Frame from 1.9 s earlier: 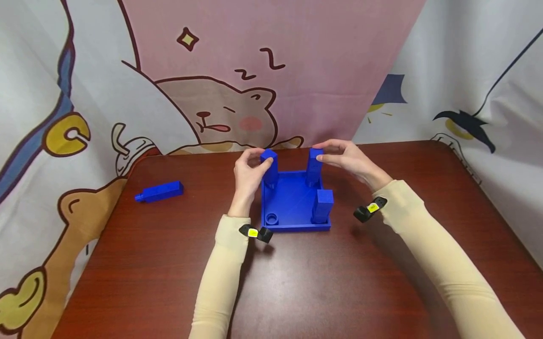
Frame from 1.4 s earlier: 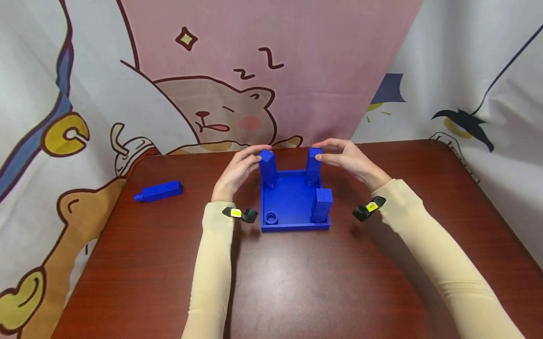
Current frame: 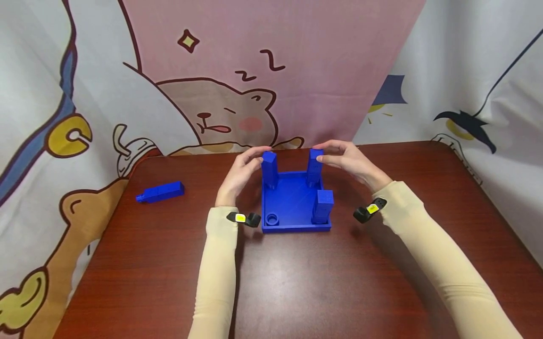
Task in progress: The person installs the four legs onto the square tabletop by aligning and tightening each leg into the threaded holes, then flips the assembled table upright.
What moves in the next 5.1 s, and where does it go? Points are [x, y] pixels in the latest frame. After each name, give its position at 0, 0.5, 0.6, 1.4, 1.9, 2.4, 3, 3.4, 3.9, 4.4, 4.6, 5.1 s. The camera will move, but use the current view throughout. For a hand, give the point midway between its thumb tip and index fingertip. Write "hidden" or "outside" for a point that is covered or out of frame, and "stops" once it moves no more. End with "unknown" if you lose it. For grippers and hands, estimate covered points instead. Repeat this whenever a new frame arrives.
left hand: [272, 154] [270, 152] [268, 153] [274, 156] [273, 155] [274, 156] [248, 159] [220, 163] [194, 175] [179, 183] [182, 186] [185, 189]

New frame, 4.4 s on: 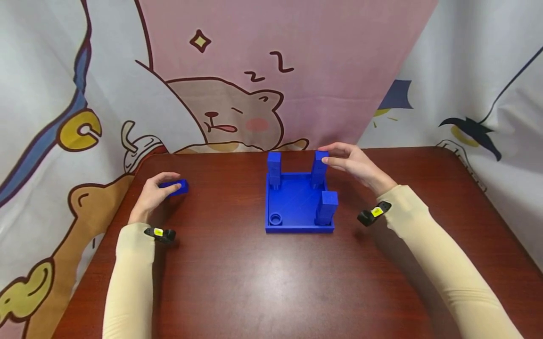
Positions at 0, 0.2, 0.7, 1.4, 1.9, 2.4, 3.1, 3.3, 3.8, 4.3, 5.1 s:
blue screw-in table leg: [169, 189] [168, 188] [171, 190] [184, 179] [214, 182] [249, 191] [276, 206] stops
left hand: [185, 181] [188, 184] [191, 187] [198, 172] [226, 174] [256, 181] [277, 196] [275, 196] [278, 198] [286, 199] [284, 189]

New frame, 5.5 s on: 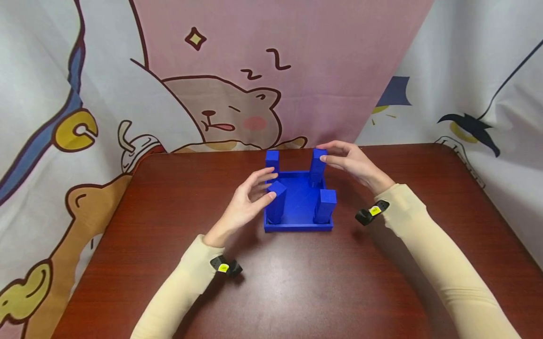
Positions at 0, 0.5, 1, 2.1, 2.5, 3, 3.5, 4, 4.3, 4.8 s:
left hand: [281, 183] [285, 192] [279, 187] [286, 196] [280, 191] [281, 188] [283, 196] [283, 195] [282, 197] [284, 190]

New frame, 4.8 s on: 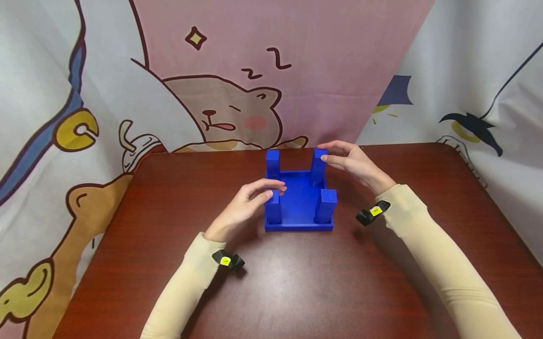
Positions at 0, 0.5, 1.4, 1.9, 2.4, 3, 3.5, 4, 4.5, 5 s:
left hand: [285, 190] [282, 197] [283, 192] [281, 199] [282, 199] [283, 201] [278, 193] [282, 199] stops

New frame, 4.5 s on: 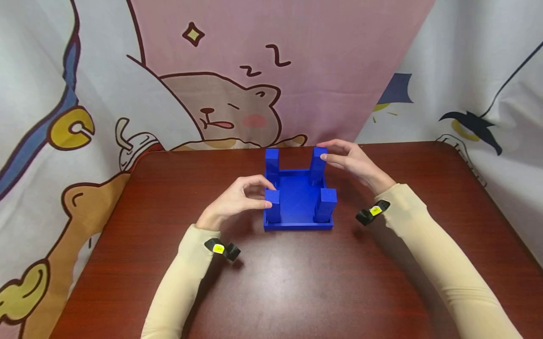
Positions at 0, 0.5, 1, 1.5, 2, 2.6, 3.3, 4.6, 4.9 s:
blue square tabletop with attached legs: [298, 200] [298, 200] [298, 200] [298, 199] [297, 195] [295, 190] [297, 184] [293, 175] [292, 175]
blue screw-in table leg: [272, 167] [272, 167] [272, 167] [271, 162] [269, 153] hidden hidden hidden hidden
blue screw-in table leg: [272, 206] [272, 206] [272, 207] [270, 195] [267, 180] [266, 167] [266, 157] hidden hidden
left hand: [279, 199] [278, 199] [279, 198] [276, 181] [273, 158] [260, 160] [267, 189] [263, 162] [261, 161]
right hand: [326, 151] [326, 151] [328, 152] [337, 176] [333, 195] [332, 188] [331, 182] [332, 165] [331, 165]

